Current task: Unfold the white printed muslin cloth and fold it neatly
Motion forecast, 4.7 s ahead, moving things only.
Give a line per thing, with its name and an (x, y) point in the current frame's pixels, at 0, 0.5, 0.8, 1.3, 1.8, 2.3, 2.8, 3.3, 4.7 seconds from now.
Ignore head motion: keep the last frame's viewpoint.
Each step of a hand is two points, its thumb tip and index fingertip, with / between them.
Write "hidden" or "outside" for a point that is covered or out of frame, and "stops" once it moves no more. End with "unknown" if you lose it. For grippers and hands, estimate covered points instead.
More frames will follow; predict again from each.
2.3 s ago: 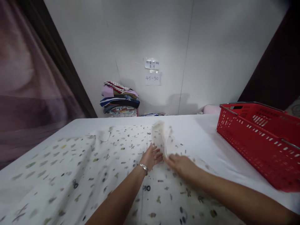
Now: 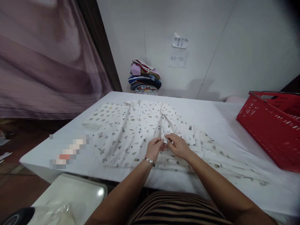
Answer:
white printed muslin cloth: (157, 136) (157, 137) (157, 136) (159, 137) (160, 140) (161, 141) (160, 139) (161, 139) (175, 138)
left hand: (166, 139)/(164, 140) (165, 139)/(164, 139) (165, 140)/(165, 138) (166, 140)/(165, 130) (166, 129)/(168, 131) (169, 133)/(173, 132) (165, 128)/(167, 128) unknown
right hand: (169, 142)/(164, 139) (168, 142)/(163, 139) (167, 145)/(164, 140) (171, 143)/(168, 140) (187, 160)/(181, 157) (194, 168)/(188, 163) (209, 168)/(202, 161) (210, 170)/(203, 162) (280, 88)/(280, 93)

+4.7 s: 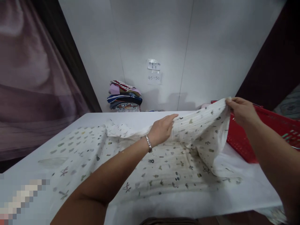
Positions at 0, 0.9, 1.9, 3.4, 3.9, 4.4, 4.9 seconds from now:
white printed muslin cloth: (157, 156) (148, 167) (147, 165) stops
left hand: (171, 124)/(176, 117) (174, 141)/(174, 134) (148, 144)/(150, 144) (145, 152)/(148, 150) (146, 145)/(148, 145) (145, 151)/(146, 150) (146, 152)/(147, 151)
right hand: (223, 101)/(225, 104) (180, 141)/(182, 143) (188, 144)/(191, 147) (196, 157)/(195, 156) (198, 154)/(197, 154) (198, 150)/(198, 151) (198, 149)/(199, 149)

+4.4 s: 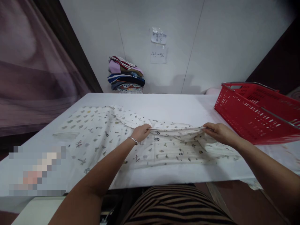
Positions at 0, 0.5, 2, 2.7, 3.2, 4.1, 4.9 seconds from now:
white printed muslin cloth: (150, 141) (151, 142) (159, 145) (154, 145) (154, 142) (153, 141) (152, 140)
left hand: (150, 129)/(151, 129) (151, 131)/(152, 129) (163, 123)/(162, 126) (187, 131)/(186, 126) (186, 134)/(186, 130) (182, 131)/(182, 130) (182, 129)/(181, 127)
right hand: (204, 130)/(203, 131) (204, 129)/(203, 129) (213, 121)/(214, 124) (213, 124)/(213, 126) (213, 125)/(213, 127) (209, 125)/(208, 127) (209, 125)/(208, 127)

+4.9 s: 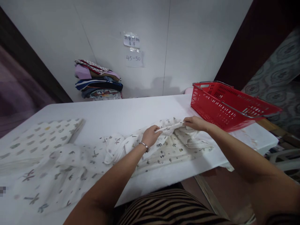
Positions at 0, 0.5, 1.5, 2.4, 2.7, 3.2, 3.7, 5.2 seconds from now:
white printed muslin cloth: (130, 150) (131, 148) (137, 156) (138, 154) (140, 149) (142, 152) (136, 153) (134, 153)
left hand: (161, 132)/(160, 131) (165, 130)/(165, 131) (163, 136)/(163, 135) (120, 142)/(124, 140) (111, 136)/(117, 130) (125, 146)/(125, 146) (126, 150)/(128, 149) (105, 173)/(107, 160)
right hand: (184, 124)/(184, 126) (176, 128)/(171, 120) (170, 132)/(174, 133) (181, 120)/(183, 121) (188, 107)/(189, 106) (186, 119)/(187, 119) (165, 135)/(160, 127) (116, 168)/(119, 170)

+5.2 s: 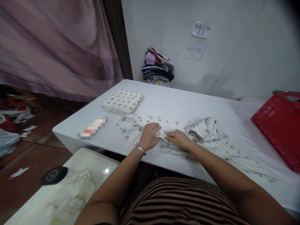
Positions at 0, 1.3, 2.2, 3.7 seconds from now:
white printed muslin cloth: (183, 134) (184, 134) (185, 134) (189, 122)
left hand: (159, 137)/(162, 129) (165, 140)/(164, 131) (164, 139)/(162, 131) (124, 70)/(123, 68)
right hand: (166, 137)/(166, 141) (171, 142)/(168, 139) (171, 146)/(166, 139) unknown

